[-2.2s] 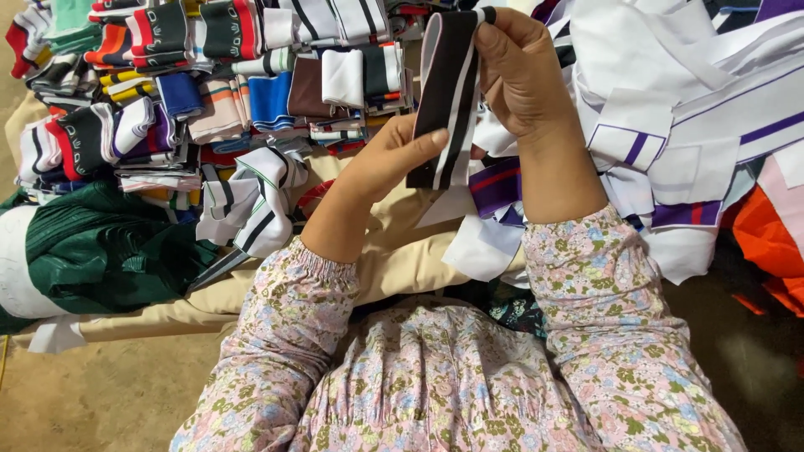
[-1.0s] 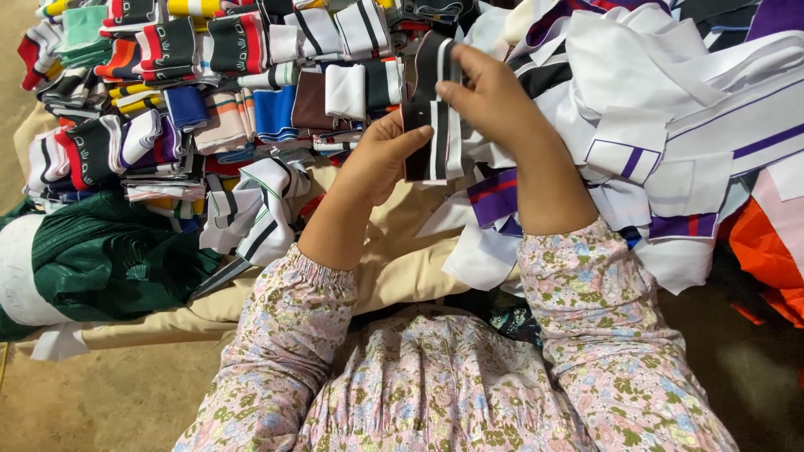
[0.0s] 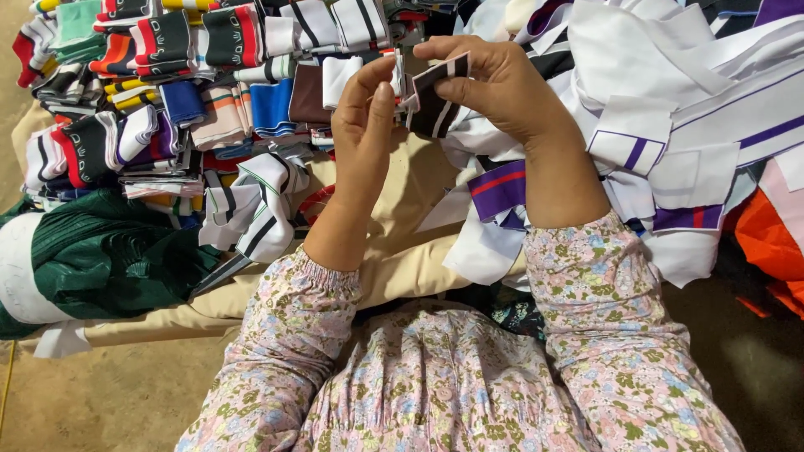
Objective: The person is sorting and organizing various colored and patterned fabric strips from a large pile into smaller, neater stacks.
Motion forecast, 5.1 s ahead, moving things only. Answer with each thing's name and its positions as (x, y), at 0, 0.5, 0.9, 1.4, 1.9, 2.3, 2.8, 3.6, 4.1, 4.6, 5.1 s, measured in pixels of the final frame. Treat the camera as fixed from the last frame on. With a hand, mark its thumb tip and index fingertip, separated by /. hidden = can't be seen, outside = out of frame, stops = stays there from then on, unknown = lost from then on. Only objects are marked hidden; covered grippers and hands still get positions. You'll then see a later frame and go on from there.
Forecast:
black fabric strip with white stripe: (435, 95) (430, 98) (423, 115) (430, 102) (459, 132) (439, 123) (426, 149) (424, 140) (428, 118) (417, 127) (420, 113)
left hand: (389, 89)/(397, 67) (406, 95)/(417, 110) (399, 91)/(414, 102) (418, 100)/(435, 83) (454, 170)/(464, 188) (438, 118)/(456, 150) (396, 92)/(437, 102) (419, 99)/(435, 84) (425, 100)/(446, 125) (386, 85)/(428, 93) (414, 99)/(424, 78)
right hand: (434, 86)/(423, 69) (438, 72)/(430, 60) (427, 95)/(431, 89) (432, 77)/(428, 61) (463, 40)/(449, 30) (441, 58)/(444, 54) (444, 112)/(416, 94) (427, 87)/(423, 98) (435, 67)/(427, 63) (446, 107)/(412, 84) (441, 66)/(430, 32)

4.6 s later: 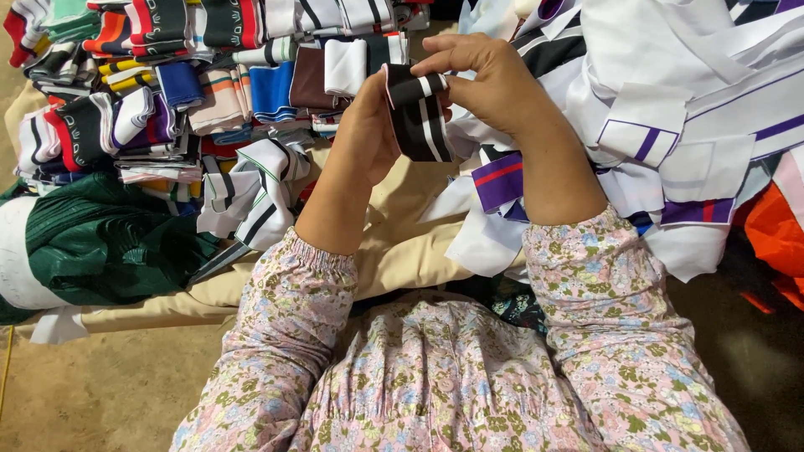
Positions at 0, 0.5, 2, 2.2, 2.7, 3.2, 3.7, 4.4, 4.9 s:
black fabric strip with white stripe: (418, 113) (421, 99) (422, 98) (420, 94) (425, 93) (425, 91) (361, 55) (298, 61) (304, 60)
left hand: (387, 69)/(430, 78) (415, 83)/(426, 63) (391, 84)/(401, 46) (409, 104)/(393, 32) (414, 98)/(375, 25) (418, 97)/(383, 27) (343, 64)/(281, 9) (279, 66)/(234, 11) (282, 55)/(250, 11)
right hand: (448, 93)/(414, 69) (444, 50)/(433, 14) (466, 103)/(426, 97) (470, 84)/(429, 73) (431, 89)/(446, 98) (432, 77)/(438, 91) (430, 68)/(420, 67) (424, 71)/(413, 73) (424, 74)/(412, 74)

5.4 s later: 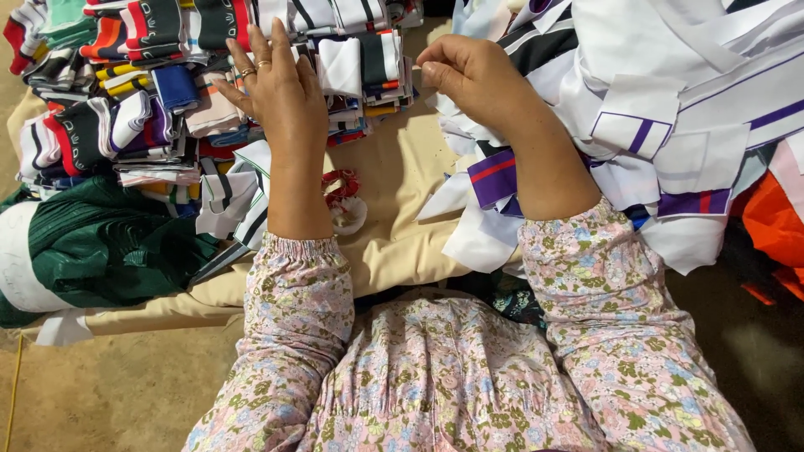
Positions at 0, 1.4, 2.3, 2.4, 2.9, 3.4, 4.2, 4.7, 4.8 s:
navy, orange and white fabric strip: hidden (455, 74) (446, 191) (445, 189) (447, 159) (435, 134) (427, 149) (421, 148) (426, 133)
left hand: (298, 60)/(281, 23) (460, 118)/(451, 145) (441, 190)/(445, 206) (453, 177)/(439, 209) (431, 116)/(438, 90) (414, 88)/(428, 79) (413, 110)/(437, 96) (407, 87)/(413, 50) (401, 81)/(405, 45)
right hand: (428, 69)/(421, 74) outside (465, 49)/(468, 33) (472, 54)/(467, 39) (470, 88)/(455, 88) (461, 29)/(446, 33) (484, 131)/(436, 135) (422, 91)/(423, 93) (431, 66)/(421, 61)

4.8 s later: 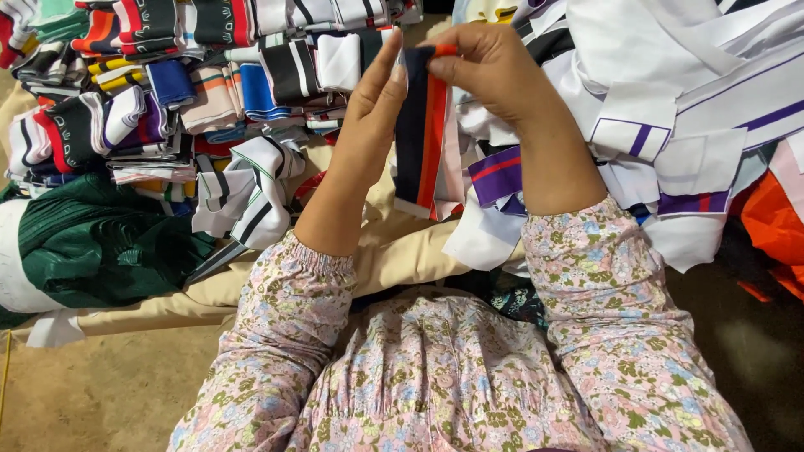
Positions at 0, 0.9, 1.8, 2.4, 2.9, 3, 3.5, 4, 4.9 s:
navy, orange and white fabric strip: (423, 129) (424, 127) (425, 122) (427, 139) (434, 112) (442, 100) (442, 96) (431, 113) (421, 111)
left hand: (399, 77)/(403, 42) (398, 73)/(408, 87) (433, 107)/(444, 109) (421, 120)/(406, 123) (435, 116)/(432, 130) (438, 116)/(436, 133) (416, 100)/(416, 119) (392, 75)/(426, 81) (398, 87)/(384, 98)
right hand: (429, 63)/(419, 57) (420, 108)/(410, 73) (436, 49)/(432, 48) (421, 99)/(409, 87) (455, 32)/(444, 39) (470, 15)/(457, 24) outside/(483, 24) (442, 43)/(423, 47) (449, 128)/(403, 118)

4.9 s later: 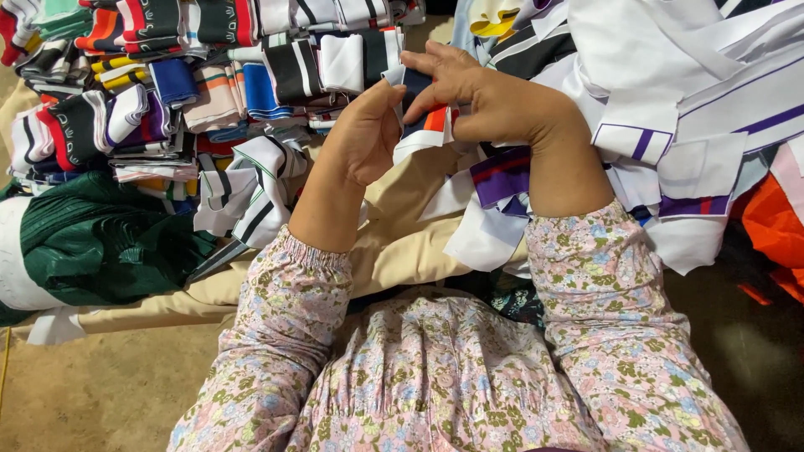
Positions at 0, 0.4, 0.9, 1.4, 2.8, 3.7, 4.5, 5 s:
navy, orange and white fabric strip: (425, 113) (452, 91) (454, 151) (439, 130) (425, 137) (449, 118) (464, 111) (439, 110)
left hand: (402, 89)/(388, 100) (383, 63)/(411, 71) (440, 135)/(432, 159) (446, 113)/(447, 141) (392, 74)/(384, 98) (414, 108)/(472, 95) (451, 129)/(477, 127) (425, 108)/(399, 126)
right hand: (452, 130)/(407, 120) (473, 38)/(438, 35) (473, 46)/(422, 54) (453, 32)/(438, 40) (436, 50)/(418, 49) (475, 35)/(435, 38) (487, 24)/(443, 22) (453, 23)/(469, 57)

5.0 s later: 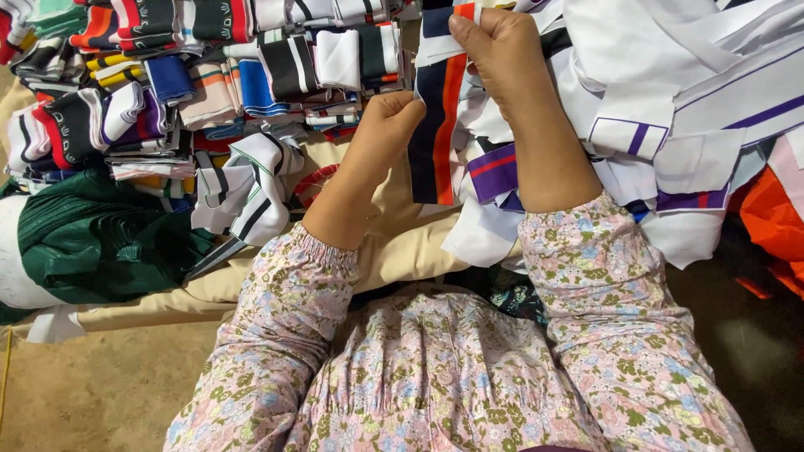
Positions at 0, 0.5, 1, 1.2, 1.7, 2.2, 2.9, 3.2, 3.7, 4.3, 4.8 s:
navy, orange and white fabric strip: (437, 107) (437, 113) (434, 130) (434, 133) (430, 112) (439, 80) (434, 89) (432, 89) (427, 111) (437, 92) (436, 75)
left hand: (423, 104)/(397, 123) (432, 79)/(445, 102) (405, 70)/(435, 75) (397, 57)/(441, 78) (411, 73)/(399, 65) (417, 70)/(460, 75) (426, 72)/(444, 100) (420, 72)/(442, 85) (396, 60)/(439, 74) (412, 63)/(426, 86) (441, 96)/(446, 109)
right hand: (451, 18)/(467, 53) (438, 31)/(461, 61) (437, 77)/(413, 74) (454, 81)/(418, 71) (444, 31)/(436, 44) (455, 14)/(448, 15) (438, 36)/(426, 33) (432, 44)/(422, 40) (449, 86)/(410, 71) (434, 54)/(427, 51) (445, 32)/(437, 27)

